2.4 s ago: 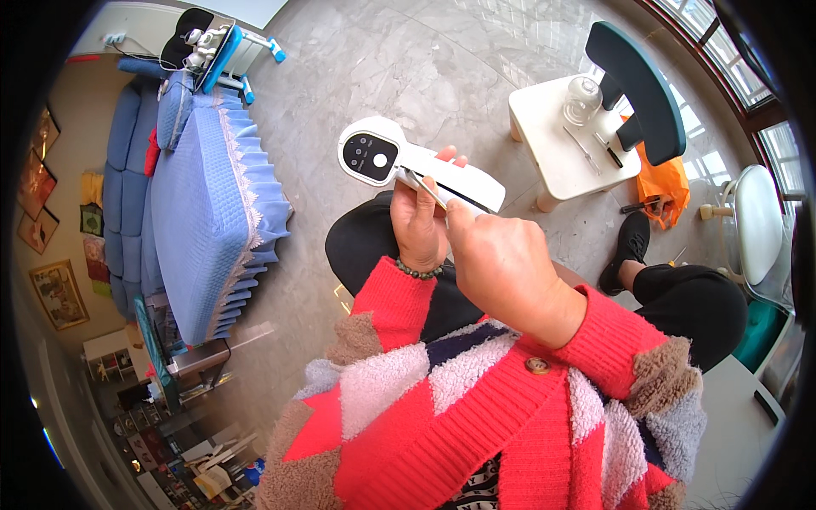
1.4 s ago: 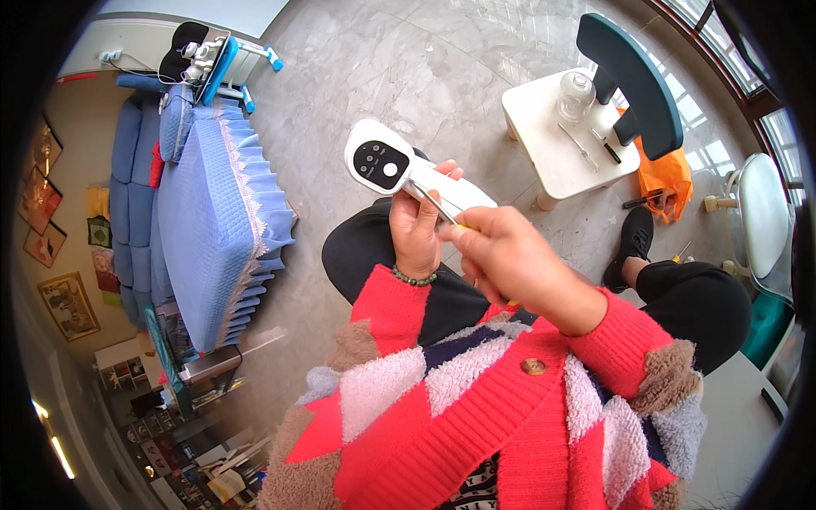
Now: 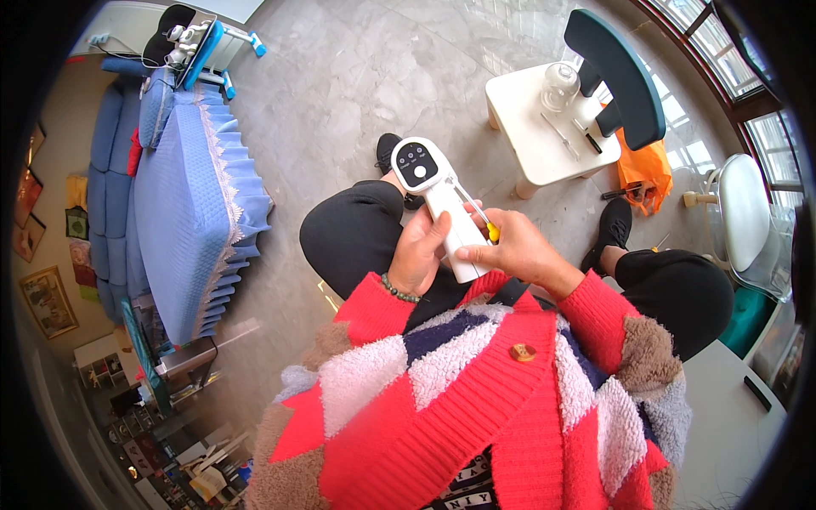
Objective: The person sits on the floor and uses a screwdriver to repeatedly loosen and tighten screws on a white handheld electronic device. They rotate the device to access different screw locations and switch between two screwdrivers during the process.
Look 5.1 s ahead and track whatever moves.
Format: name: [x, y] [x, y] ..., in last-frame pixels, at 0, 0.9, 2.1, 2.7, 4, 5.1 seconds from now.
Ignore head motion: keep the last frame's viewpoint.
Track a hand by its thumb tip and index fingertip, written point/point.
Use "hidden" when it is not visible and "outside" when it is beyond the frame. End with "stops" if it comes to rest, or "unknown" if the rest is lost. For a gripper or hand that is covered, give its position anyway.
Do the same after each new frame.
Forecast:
white handheld spray gun: [437, 194] [455, 228] [456, 233] [462, 228] [436, 192] [425, 178]
yellow-handled screwdriver: [490, 228] [510, 270] [510, 273] [510, 247] [466, 268] [547, 143]
left hand: [445, 210]/[461, 193] [470, 270]/[471, 234] [467, 272]/[471, 240] [469, 235]/[482, 239] [406, 241]/[446, 215] [372, 200]/[419, 189]
right hand: [459, 255]/[473, 237] [482, 299]/[499, 274] [482, 302]/[503, 280] [482, 265]/[495, 273] [456, 304]/[479, 272] [555, 164]/[554, 153]

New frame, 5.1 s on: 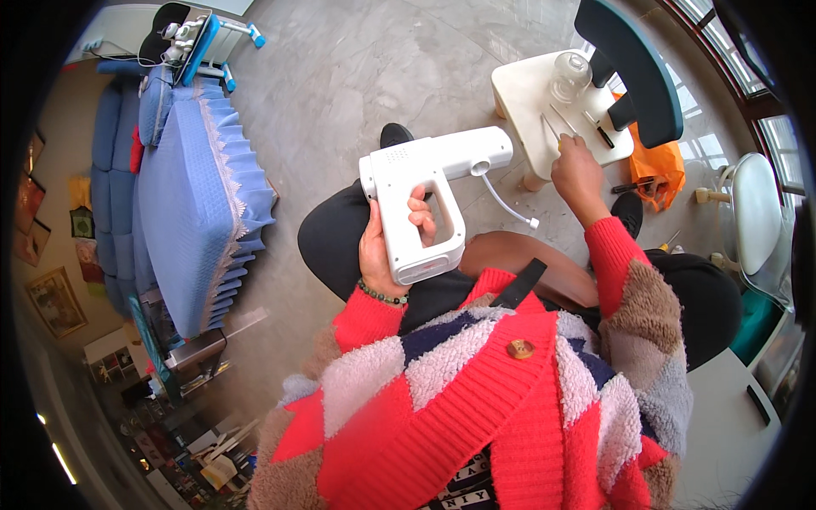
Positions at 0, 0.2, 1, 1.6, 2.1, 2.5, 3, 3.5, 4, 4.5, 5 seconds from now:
white handheld spray gun: [427, 176] [424, 160] [435, 169] [440, 188] [433, 211] [442, 204] [445, 207] [445, 206] [442, 204] [434, 200] [437, 198]
clear-handled thin screwdriver: [565, 121] [565, 121] [572, 127] [554, 172] [467, 236] [490, 206] [481, 214] [477, 218] [517, 165] [473, 215] [538, 131]
left hand: [372, 200]/[421, 188] [374, 196]/[412, 184] [370, 204]/[419, 205] [381, 219]/[438, 227] [372, 240]/[425, 254] [380, 228]/[430, 244] [379, 234]/[436, 245] [379, 235]/[438, 242] [383, 234]/[438, 242] [368, 235]/[428, 240] [374, 231]/[425, 242]
right hand: [564, 158]/[564, 147] [560, 149]/[556, 132] [585, 138]/[583, 135] [564, 181]/[569, 186] [478, 257]/[482, 253] [494, 232]/[499, 225] [486, 237]/[492, 229] [478, 238]/[487, 230] [530, 188]/[531, 192] [480, 226]/[478, 214] [555, 146]/[550, 135]

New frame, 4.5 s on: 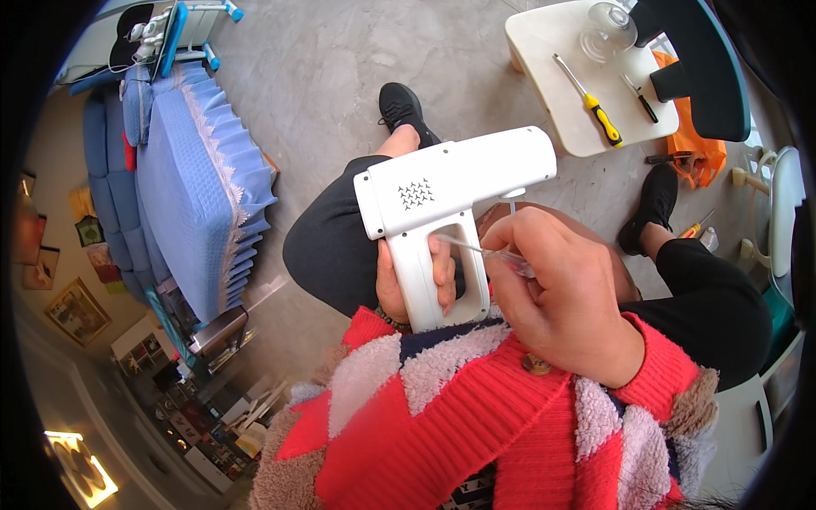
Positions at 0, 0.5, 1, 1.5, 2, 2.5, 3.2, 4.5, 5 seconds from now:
clear-handled thin screwdriver: [491, 252] [577, 112] [609, 96] stops
small black screwdriver: [641, 98] [641, 98] [641, 98] [652, 104] [467, 240] [473, 228] [434, 237] [446, 259] [461, 276]
left hand: [365, 240]/[436, 242] [371, 237]/[434, 245] [370, 237]/[435, 245] [377, 237]/[439, 247] [370, 239]/[440, 245] [368, 236]/[440, 237] [374, 222]/[439, 216] [397, 271]/[443, 229] [413, 272]/[434, 230]
right hand: [499, 256]/[498, 244] [599, 132]/[594, 117] [624, 118]/[626, 113] [655, 115]/[660, 118] [497, 258]/[503, 245] [482, 254]/[494, 247] [457, 264]/[467, 258] [487, 274]/[485, 261] [465, 257]/[477, 292]

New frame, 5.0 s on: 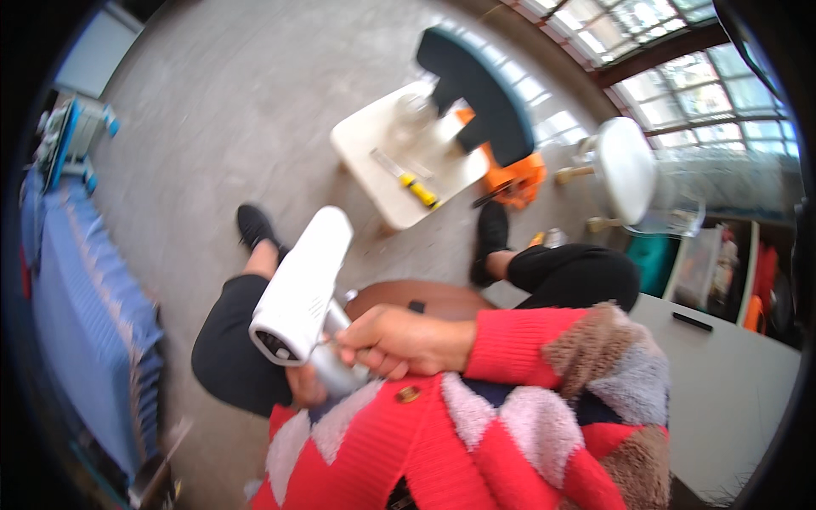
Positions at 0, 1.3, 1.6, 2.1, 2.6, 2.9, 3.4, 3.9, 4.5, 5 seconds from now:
white handheld spray gun: [306, 296] [317, 287] [322, 288] [322, 284] [321, 283] [314, 279] [307, 281] [303, 284] [305, 290] [310, 298]
small black screwdriver: [334, 340] [359, 333] [353, 329] [359, 326] [342, 337] [329, 331] [331, 329] [321, 336] [327, 343] [341, 350]
left hand: [303, 365]/[308, 326] [301, 349]/[331, 323] [309, 349]/[335, 325] [305, 342]/[331, 321] [308, 338]/[327, 318] [299, 338]/[329, 323] [260, 340]/[314, 331] [248, 352]/[308, 335] [273, 363]/[315, 317] [309, 364]/[323, 319]
right hand: [337, 335]/[355, 356] [359, 299]/[378, 349] [356, 306]/[364, 339] [353, 300]/[370, 331] [341, 338]/[367, 340] [335, 330]/[356, 335] [337, 334]/[355, 326] [328, 346]/[339, 331] [338, 350]/[352, 339] [357, 348]/[382, 354]

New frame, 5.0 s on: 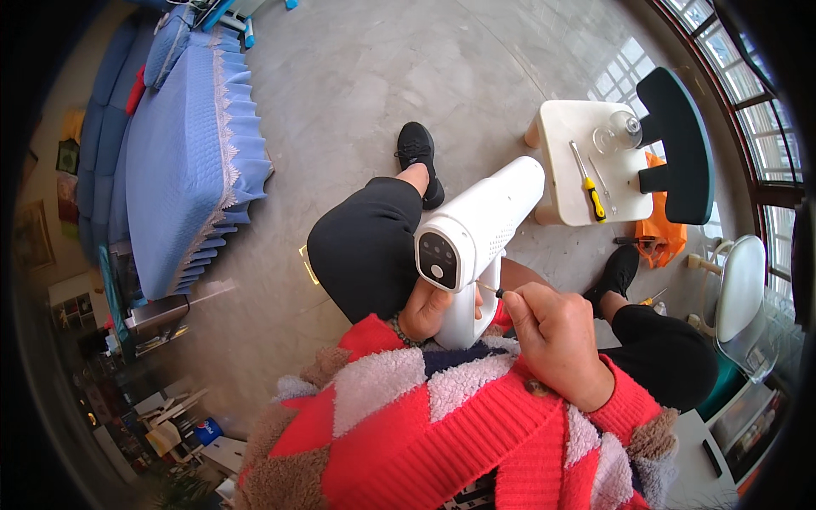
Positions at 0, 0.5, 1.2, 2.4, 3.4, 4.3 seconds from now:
white handheld spray gun: [477, 232] [480, 235] [490, 245] [485, 239] stops
small black screwdriver: [500, 293] [504, 297] [509, 287] stops
left hand: [443, 290]/[472, 258] [450, 296]/[475, 270] [460, 290]/[487, 277] [453, 276]/[485, 275] [447, 272]/[480, 276] [443, 270]/[478, 276]
right hand: [509, 299]/[524, 318] [516, 290]/[513, 323] [518, 300]/[533, 302] [524, 263]/[521, 304] [515, 271]/[519, 307] [523, 276]/[526, 323]

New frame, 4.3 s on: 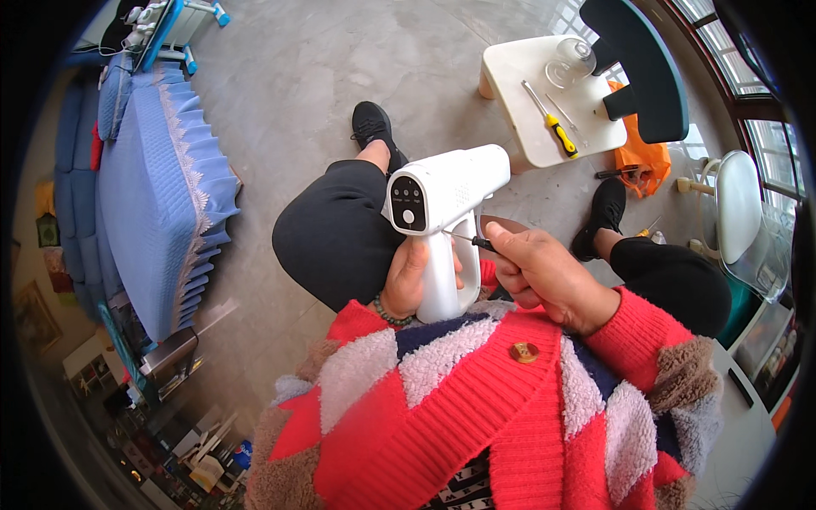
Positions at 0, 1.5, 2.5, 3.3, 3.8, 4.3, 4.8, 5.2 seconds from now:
white handheld spray gun: [444, 200] [433, 192] [420, 189] [411, 189] [413, 194] [419, 192] stops
small black screwdriver: [481, 242] [476, 242] [443, 225] [434, 229] [447, 240] [454, 225] [457, 238] [457, 240]
left hand: [408, 240]/[451, 239] [364, 238]/[432, 239] [343, 236]/[416, 232] [362, 252]/[422, 234] [384, 257]/[421, 230] [381, 247]/[430, 225] [384, 254]/[427, 230] [389, 251]/[432, 230]
right hand: [493, 228]/[506, 277] [481, 251]/[504, 253] [452, 236]/[473, 239] [444, 228]/[468, 249] [455, 240]/[467, 266] [464, 220]/[461, 211] [462, 230]/[484, 266] [463, 248]/[489, 249]

